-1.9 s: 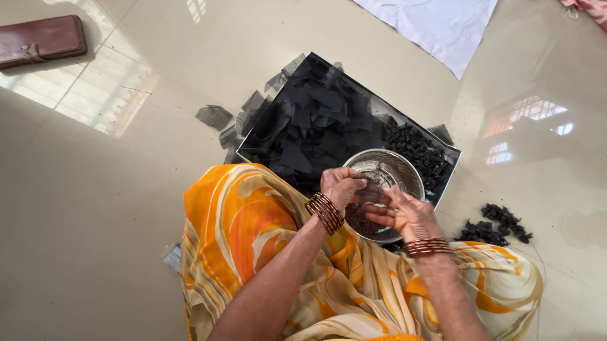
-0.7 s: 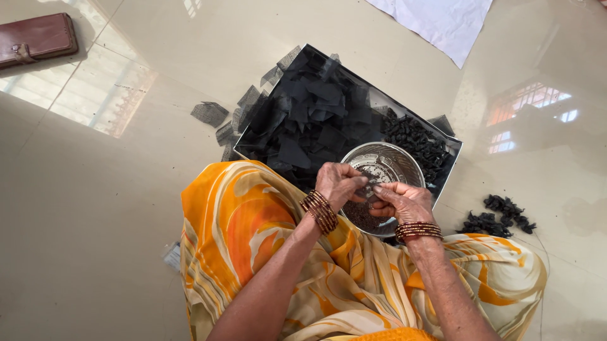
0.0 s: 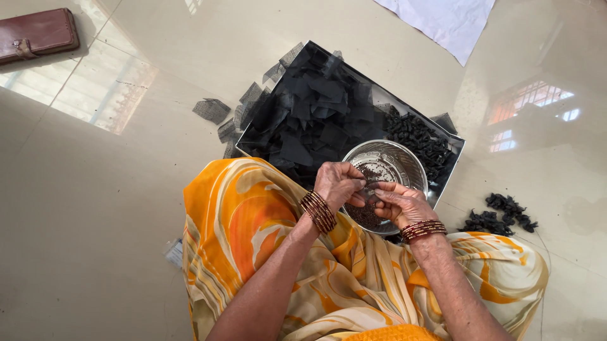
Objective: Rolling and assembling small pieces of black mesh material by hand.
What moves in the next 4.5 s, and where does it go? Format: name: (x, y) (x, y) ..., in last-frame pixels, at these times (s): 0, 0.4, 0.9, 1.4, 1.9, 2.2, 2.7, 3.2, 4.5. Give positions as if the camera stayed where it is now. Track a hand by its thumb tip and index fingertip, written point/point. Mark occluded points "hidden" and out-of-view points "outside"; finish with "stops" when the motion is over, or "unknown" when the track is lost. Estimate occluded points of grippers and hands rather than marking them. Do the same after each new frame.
black mesh piece: (371, 189) (375, 187) (372, 192) (369, 197) (361, 174) (347, 181) (349, 181) (356, 179) (368, 185)
left hand: (364, 180)/(364, 180) (362, 182)/(365, 178) (361, 190)/(366, 185) (362, 195)/(363, 191) (352, 173)/(353, 170) (340, 183)/(340, 180) (339, 182)/(349, 178) (351, 176)/(351, 176) (362, 183)/(362, 183)
right hand: (384, 190)/(377, 185) (392, 193)/(384, 186) (378, 201)/(375, 192) (369, 204)/(365, 198) (364, 180)/(361, 173) (348, 186)/(346, 179) (348, 182)/(350, 178) (356, 184)/(355, 183) (368, 198)/(368, 173)

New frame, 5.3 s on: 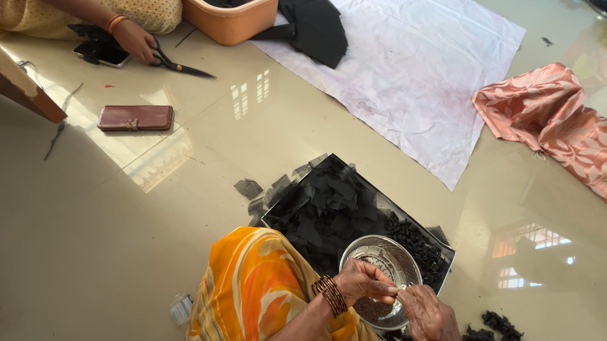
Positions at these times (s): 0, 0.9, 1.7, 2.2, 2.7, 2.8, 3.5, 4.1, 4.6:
black mesh piece: (396, 295) (398, 308) (394, 305) (390, 316) (395, 311) (395, 313) (394, 326) (401, 314) (401, 310)
left hand: (391, 288)/(391, 286) (392, 301)/(391, 298) (385, 295)/(390, 305) (383, 314)/(386, 312) (390, 309)/(388, 311) (390, 310)/(393, 313) (388, 324)/(390, 323) (389, 305)/(390, 313) (393, 307)/(396, 305)
right hand: (404, 302)/(397, 291) (405, 314)/(401, 297) (397, 310)/(396, 317) (402, 326)/(395, 313) (403, 314)/(397, 318) (403, 316)/(405, 309) (400, 327)/(398, 332) (408, 322)/(408, 325) (416, 321)/(403, 303)

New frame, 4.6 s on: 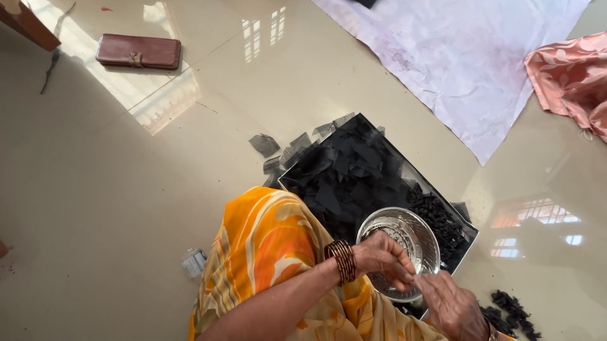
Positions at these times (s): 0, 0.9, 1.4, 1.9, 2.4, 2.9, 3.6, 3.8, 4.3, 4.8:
black mesh piece: (414, 279) (414, 283) (415, 285) (415, 289) (417, 299) (406, 287) (414, 275) (413, 279) (414, 284) (410, 278)
left hand: (408, 277)/(410, 274) (410, 276)/(410, 275) (410, 280)/(406, 280) (411, 281)/(412, 279) (411, 288)/(414, 289) (409, 287)/(402, 286) (412, 269)/(409, 272) (410, 272)/(409, 274) (410, 286)/(412, 283) (407, 273)/(406, 275)
right hand: (428, 291)/(418, 273) (416, 284)/(420, 279) (423, 286)/(419, 291) (418, 290)/(416, 297) (430, 309)/(424, 291) (406, 292)/(405, 298) (432, 290)/(421, 266) (418, 287)/(421, 268) (418, 284)/(416, 292) (417, 288)/(415, 268)

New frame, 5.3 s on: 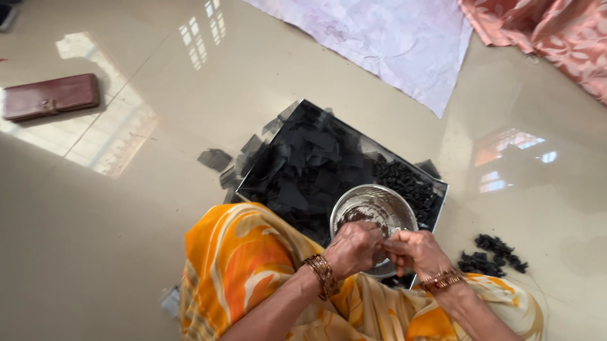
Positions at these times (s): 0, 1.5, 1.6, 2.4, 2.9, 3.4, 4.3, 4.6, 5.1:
black mesh piece: hidden hidden hidden hidden hidden (309, 136) (308, 180) (334, 209) (330, 214)
left hand: (373, 246)/(373, 245) (237, 185)/(228, 180) (230, 201)/(219, 193) (184, 306)/(190, 295) (217, 251)/(204, 244) (310, 157)/(315, 143) (287, 174)/(288, 172) (326, 197)/(322, 198) (319, 197)/(318, 198)
right hand: (386, 242)/(389, 252) (433, 272)/(434, 265) (430, 271)/(430, 264) (418, 262)/(418, 262) (411, 259)/(411, 261) (357, 214)/(357, 213) (356, 210)/(348, 214) (360, 211)/(342, 204) (357, 214)/(349, 209)

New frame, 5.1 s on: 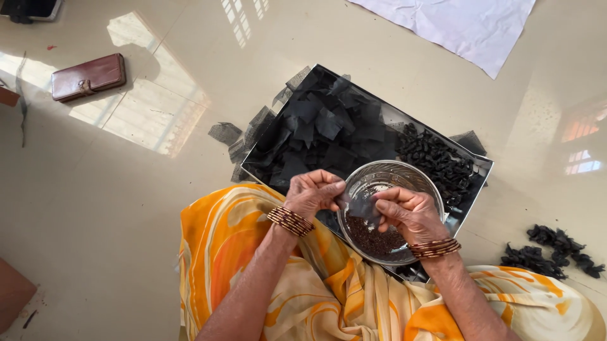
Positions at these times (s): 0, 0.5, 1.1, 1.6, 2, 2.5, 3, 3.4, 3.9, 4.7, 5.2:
black mesh piece: (352, 203) (335, 177) (365, 210) (343, 205) (345, 203) (345, 203) (351, 202) (360, 198) (358, 194) (373, 205) (371, 205)
black mesh piece: (367, 207) (344, 133) (364, 116) stops
left hand: (340, 183)/(340, 184) (322, 172)/(326, 172) (357, 197)/(357, 196) (339, 185)/(341, 192) (339, 186)/(340, 193) (341, 185)/(340, 189) (346, 186)/(344, 191) (353, 193)/(355, 188) (355, 195)/(360, 185) (370, 211)/(381, 199) (361, 206)/(372, 193)
right hand: (384, 204)/(376, 197) (353, 149)/(352, 138) (388, 198)/(384, 203) (382, 225)/(380, 221) (366, 223)/(366, 213) (377, 235)/(359, 232) (372, 233)/(361, 239) (369, 208)/(371, 202) (393, 200)/(390, 203) (390, 211)/(380, 198) (388, 202)/(387, 213)

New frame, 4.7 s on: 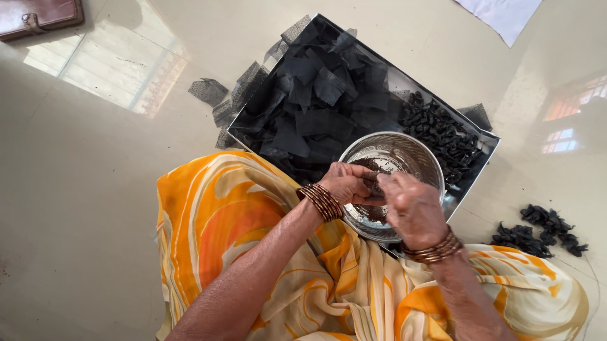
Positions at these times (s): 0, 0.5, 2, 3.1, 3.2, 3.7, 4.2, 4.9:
left hand: (369, 191)/(381, 179) (360, 186)/(373, 173) (366, 175)/(361, 180) (358, 177)/(368, 172) (358, 179)/(368, 172) (363, 187)/(366, 183) (360, 189)/(364, 183) (365, 191)/(369, 174)
right hand: (393, 194)/(383, 179) (392, 185)/(388, 195) (387, 189)/(385, 184) (389, 198)/(382, 182) (385, 197)/(381, 181) (373, 192)/(375, 184) (380, 194)/(375, 188) (374, 196)/(369, 187)

